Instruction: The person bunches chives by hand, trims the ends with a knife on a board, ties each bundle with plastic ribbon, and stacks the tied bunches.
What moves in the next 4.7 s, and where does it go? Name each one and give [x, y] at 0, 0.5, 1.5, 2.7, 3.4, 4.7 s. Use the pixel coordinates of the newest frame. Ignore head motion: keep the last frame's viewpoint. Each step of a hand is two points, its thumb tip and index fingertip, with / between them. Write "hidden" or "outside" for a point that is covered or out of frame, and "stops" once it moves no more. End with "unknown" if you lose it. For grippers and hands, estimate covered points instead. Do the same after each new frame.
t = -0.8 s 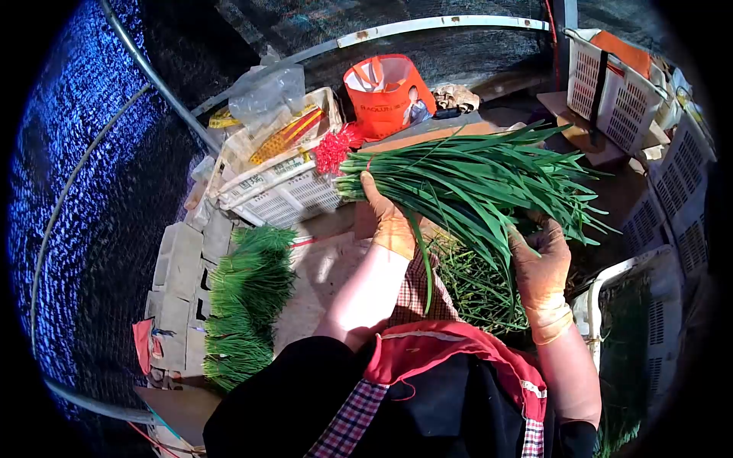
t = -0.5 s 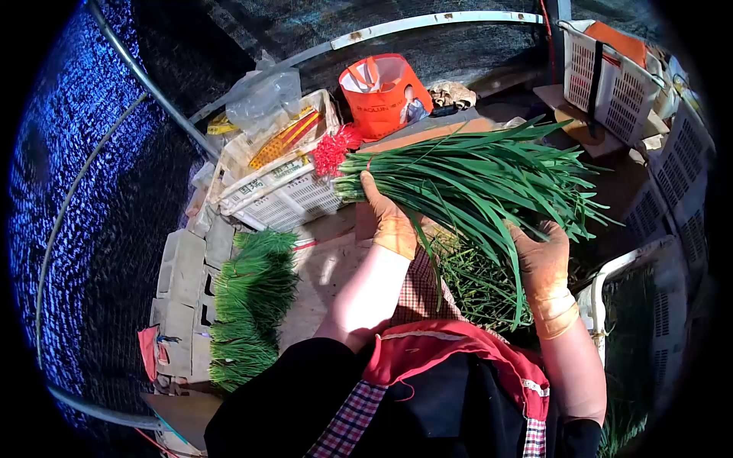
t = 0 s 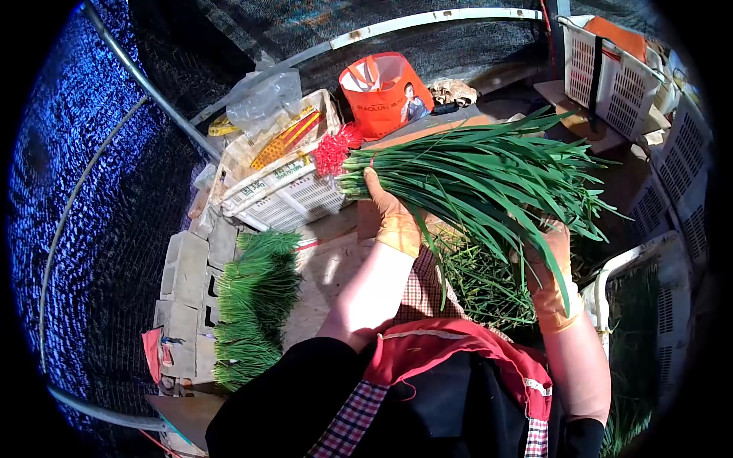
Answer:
tied bunch of green chives: [467, 177] [469, 174] [459, 178] [429, 143] [333, 205] hidden
left hand: [366, 172]/[405, 152] [368, 176]/[404, 160] [359, 176]/[399, 157] [351, 175]/[374, 161] [269, 248]/[284, 221] [346, 193]/[351, 191]
right hand: [514, 216]/[510, 212] [536, 235]/[528, 221] [531, 205]/[537, 186] [587, 216]/[581, 207] [554, 268]/[552, 247] [563, 325]/[565, 320]

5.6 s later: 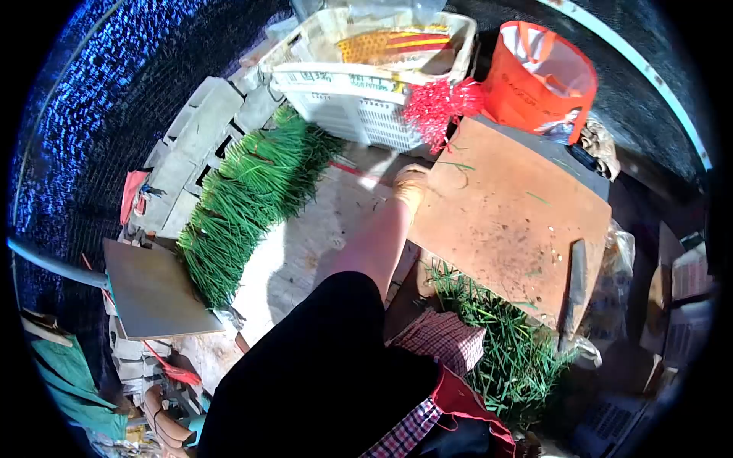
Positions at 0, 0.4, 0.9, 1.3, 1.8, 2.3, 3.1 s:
strand of red plastic ribbon: hidden hidden [442, 168] [467, 243] [507, 243] [507, 233] [507, 249]
left hand: [433, 177]/[429, 172] [436, 149]/[432, 144] [436, 193]/[432, 194] [413, 273]/[405, 265] [424, 240]/[425, 237] [431, 201]/[434, 197] [471, 226]/[480, 209]
right hand: [529, 438]/[537, 430] [533, 366]/[539, 357] [516, 334]/[520, 318] [454, 272]/[469, 220] [476, 325]/[473, 310] [542, 258]/[540, 249] [531, 278]/[531, 270]

